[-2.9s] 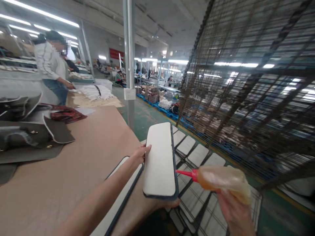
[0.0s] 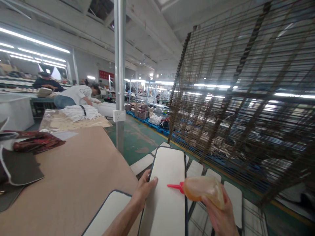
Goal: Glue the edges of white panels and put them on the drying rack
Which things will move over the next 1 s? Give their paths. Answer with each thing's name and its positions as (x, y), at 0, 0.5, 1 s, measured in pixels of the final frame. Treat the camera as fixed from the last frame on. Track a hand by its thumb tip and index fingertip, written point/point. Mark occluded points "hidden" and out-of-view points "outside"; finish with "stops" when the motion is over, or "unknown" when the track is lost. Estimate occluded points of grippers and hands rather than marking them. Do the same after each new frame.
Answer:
glue bottle with red nozzle: (202, 190) (195, 193) (200, 220)
white panel with dark edging: (166, 195) (164, 193) (162, 185)
left hand: (159, 177)/(156, 171) (160, 176)/(159, 168) (158, 171)/(157, 164)
right hand: (203, 196)/(210, 182) (196, 198)/(204, 184) (217, 210)/(211, 204)

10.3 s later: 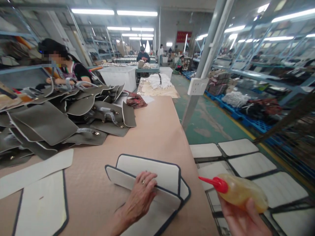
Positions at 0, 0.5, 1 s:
glue bottle with red nozzle: (239, 191) (266, 190) outside
white panel with dark edging: (142, 195) (140, 199) outside
left hand: (153, 189)/(158, 186) (162, 181)/(161, 185) outside
right hand: (247, 192)/(240, 185) (281, 204)/(275, 172) unknown

